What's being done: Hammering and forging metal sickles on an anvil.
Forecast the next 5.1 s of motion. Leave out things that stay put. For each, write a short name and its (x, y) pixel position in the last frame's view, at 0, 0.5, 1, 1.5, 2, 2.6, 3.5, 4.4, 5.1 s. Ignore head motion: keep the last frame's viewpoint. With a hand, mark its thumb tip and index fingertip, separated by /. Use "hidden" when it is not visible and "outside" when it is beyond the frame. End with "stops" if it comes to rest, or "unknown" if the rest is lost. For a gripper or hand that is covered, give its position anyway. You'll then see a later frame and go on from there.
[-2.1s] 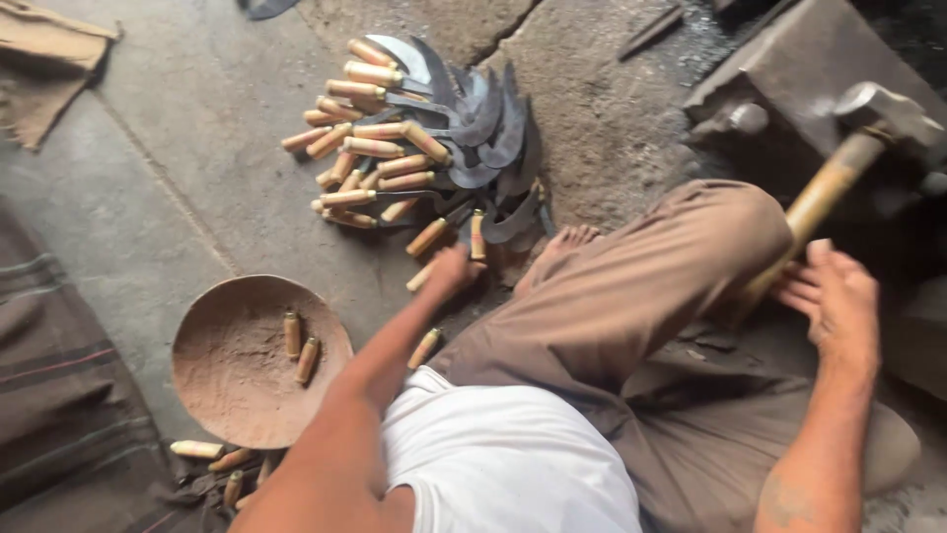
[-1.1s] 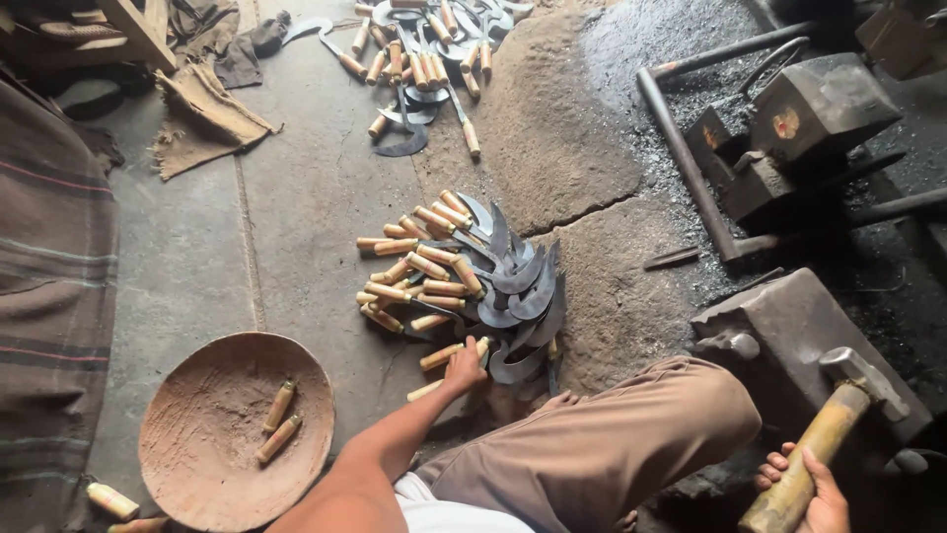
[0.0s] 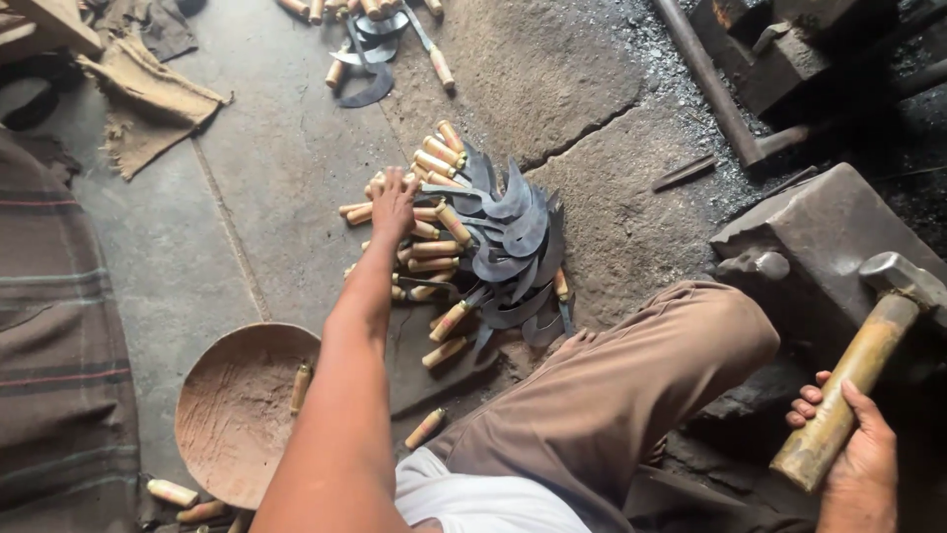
wooden-handled sledgehammer: (861, 363) (871, 387) (881, 374) (868, 428) outside outside (854, 344) outside (894, 411)
wooden-handled sickle: (441, 190) (435, 199) (808, 98) (854, 303) (852, 289) (853, 288) (823, 295) (841, 300) (771, 330)
left hand: (408, 203)/(414, 169) (409, 207)/(402, 203) (700, 202)/(696, 173) (791, 338)/(769, 356) (795, 305)/(760, 334) (787, 308)/(754, 336) (792, 305)/(758, 327) (785, 313)/(751, 328) (729, 365)/(722, 365)
right hand: (846, 387)/(824, 384) (888, 387)/(839, 364) (846, 358)/(849, 365) (827, 412)/(846, 425) outside outside (809, 351)/(826, 353) outside (889, 382)/(874, 405)

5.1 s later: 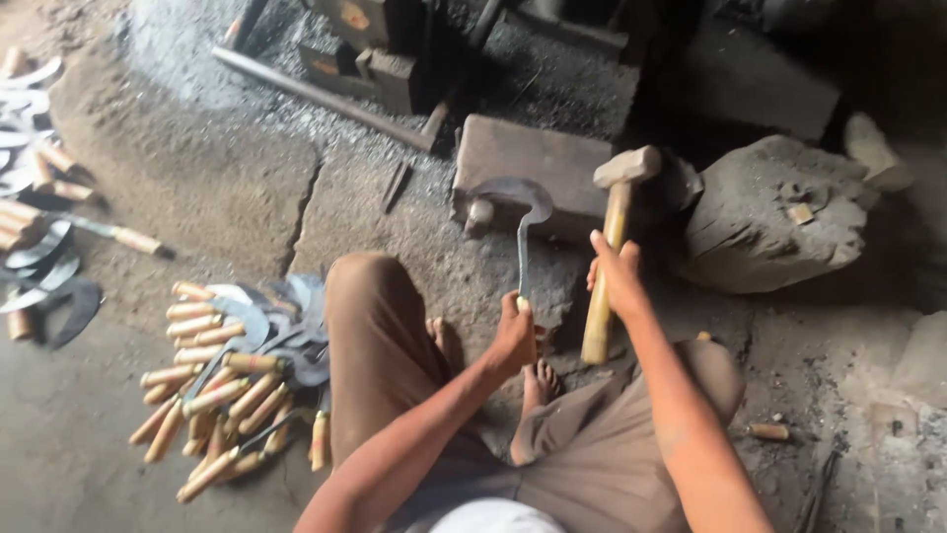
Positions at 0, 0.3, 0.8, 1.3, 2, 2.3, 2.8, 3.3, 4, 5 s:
wooden-handled sledgehammer: (613, 244) (673, 203) (561, 240) (569, 224) (566, 230) (617, 181) (623, 158) (615, 164) (564, 224) (593, 266)
wooden-handled sickle: (524, 249) (527, 245) (533, 240) (534, 252) (535, 251) (536, 245) (526, 242) (528, 236) (510, 227) (489, 165)
left hand: (525, 296)/(523, 296) (527, 284)/(532, 300) (531, 281)/(542, 307) (532, 289)/(544, 319) (528, 285)/(537, 314) (531, 282)/(538, 314) (522, 278)/(531, 308) (523, 271)/(531, 303) (505, 254)/(511, 284) (500, 252)/(487, 240)
right hand: (595, 232)/(603, 249) (641, 221)/(643, 236) (586, 213)/(600, 215) (568, 249)/(575, 248) (540, 245)/(550, 242) (574, 222)/(584, 227) (553, 219)/(565, 219) (577, 180)/(588, 186) (551, 235)/(567, 229) (571, 268)/(584, 269)

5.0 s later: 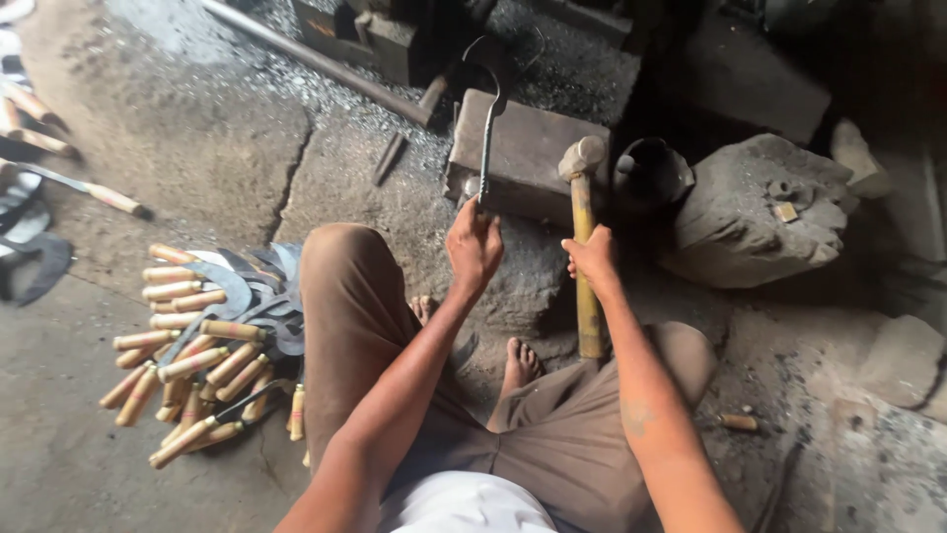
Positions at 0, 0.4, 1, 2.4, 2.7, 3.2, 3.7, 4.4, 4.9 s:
wooden-handled sledgehammer: (584, 237) (588, 243) (587, 238) (631, 160) (603, 187) (618, 202) (593, 230) (589, 256) (589, 256)
wooden-handled sickle: (490, 126) (446, 131) (534, 214) (519, 221) (514, 218) (510, 215) (483, 199) (503, 151) (517, 205)
left hand: (496, 215)/(484, 203) (477, 237)/(455, 187) (528, 258)/(507, 241) (518, 256)/(527, 288) (511, 252)/(522, 284) (509, 247)/(519, 279) (496, 236)/(510, 265) (507, 218)/(503, 202) (503, 221)/(460, 224)
right hand: (563, 239)/(576, 240) (563, 246)/(580, 247) (567, 227)/(575, 236) (624, 171)/(608, 193) (605, 179)/(597, 204) (601, 195)/(599, 220) (572, 209)/(576, 236) (498, 259)/(502, 242) (608, 208)/(640, 182)

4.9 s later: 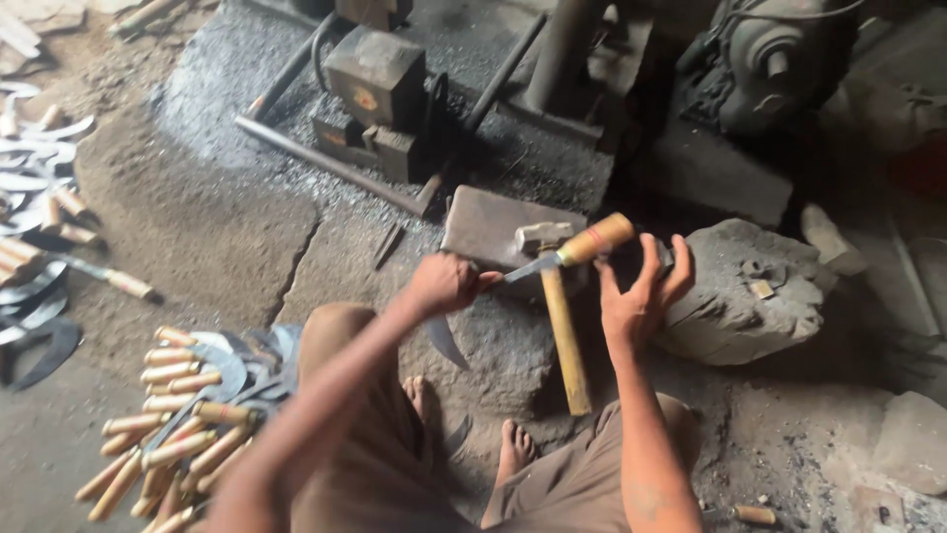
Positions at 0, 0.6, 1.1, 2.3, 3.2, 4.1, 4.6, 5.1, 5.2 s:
wooden-handled sledgehammer: (559, 308) (533, 296) (520, 272) (511, 273) (517, 263) (517, 273) (529, 293) (594, 249) (649, 201)
wooden-handled sickle: (511, 275) (502, 266) (500, 257) outside hidden hidden hidden hidden hidden
wooden-handled sickle: hidden hidden hidden hidden (205, 476) (343, 195) (477, 255) (507, 255) (519, 258)
left hand: (498, 289)/(460, 293) (500, 274)/(501, 307) (498, 272)/(497, 301) (82, 317)/(63, 315) (245, 480)/(211, 483) (357, 256)/(361, 252) (471, 275)/(471, 293) (506, 295)/(513, 310) (509, 295)/(516, 315)
right hand: (585, 273)/(608, 248) (522, 285)/(529, 290) (522, 271)/(537, 258) (513, 281)/(535, 269) (520, 252)/(516, 258) (525, 256)/(507, 263) (522, 268)/(516, 275) (582, 264)/(590, 264) (618, 239)/(631, 232)

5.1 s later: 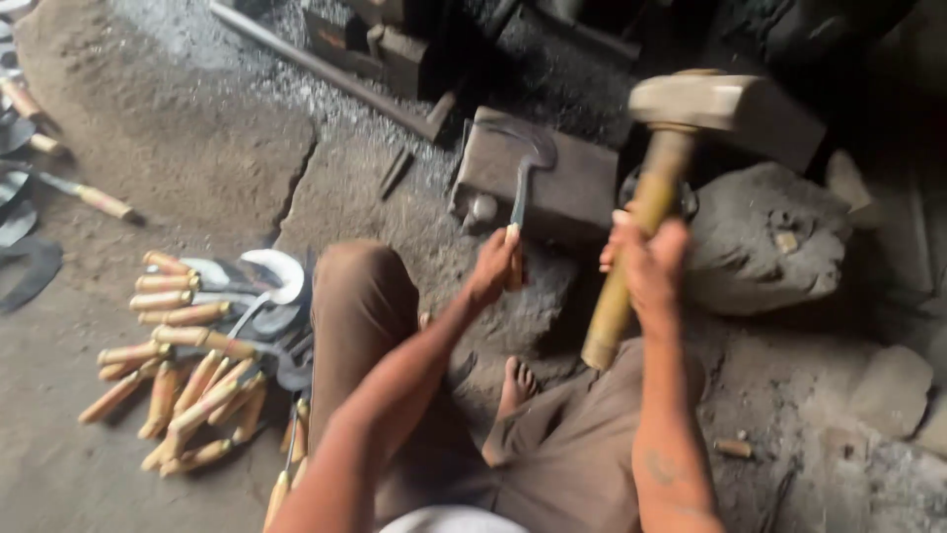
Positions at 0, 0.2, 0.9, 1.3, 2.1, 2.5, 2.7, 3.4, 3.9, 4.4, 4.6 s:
wooden-handled sledgehammer: (651, 207) (760, 163) (736, 151) (653, 179) (617, 274) outside outside (924, 307) (628, 283) (582, 273) (575, 267)
wooden-handled sickle: (521, 190) (534, 195) (529, 185) (534, 181) (566, 194) (589, 208) (591, 220) (594, 227) (582, 220) (571, 121) (524, 118)
left hand: (516, 235)/(521, 251) (521, 236)/(526, 257) (515, 222)/(516, 254) (518, 215)/(516, 249) (539, 215)/(519, 233) (541, 228)/(523, 224) (541, 233)/(526, 225) (544, 239)/(526, 227) (545, 227)/(527, 220) (543, 196)/(538, 206) (533, 207)/(544, 194)
right hand: (618, 215)/(626, 215) (672, 191)/(687, 184) (601, 202)/(610, 198) (604, 206)/(611, 202) (596, 274)/(609, 271) (928, 319)/outside outside (830, 277)/(833, 291) (608, 278)/(620, 280) (562, 270)/(565, 271) (551, 252)/(567, 246)

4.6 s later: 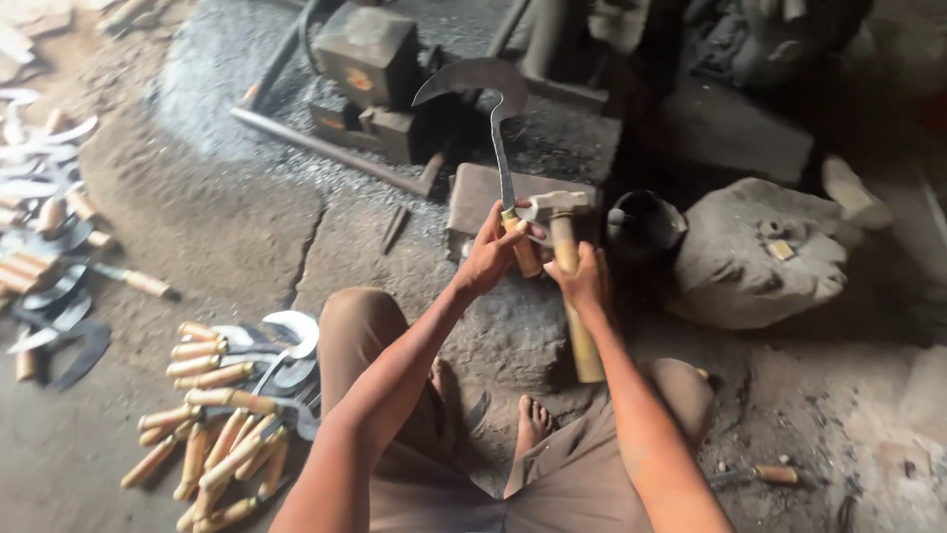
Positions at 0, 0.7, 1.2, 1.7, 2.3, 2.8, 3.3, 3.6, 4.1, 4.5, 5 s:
wooden-handled sledgehammer: (570, 274) (563, 276) (566, 277) (557, 248) (557, 266) (571, 210) (569, 253) (575, 260) (576, 265) (580, 265) (636, 147)
wooden-handled sickle: (499, 148) (530, 259) (497, 224) (512, 251) (509, 251) (517, 272) (513, 267) (498, 238) (446, 172) (451, 188) (457, 203)
left hand: (518, 221)/(527, 209) (492, 271)/(500, 240) (502, 248)/(495, 267) (512, 264)/(510, 297) (510, 267)/(511, 297) (517, 289)/(516, 319) (512, 270)/(507, 286) (497, 251)/(498, 250) (445, 144)/(440, 142) (436, 169)/(431, 166) (446, 184)/(437, 183)
right hand: (546, 263)/(561, 257) (587, 295)/(586, 270) (563, 268)/(565, 278) (535, 251)/(548, 252) (539, 270)/(551, 265) (549, 230)/(561, 233) (555, 259)/(568, 251) (561, 264)/(572, 259) (561, 270)/(572, 264) (561, 268)/(573, 265) (565, 175)/(573, 173)

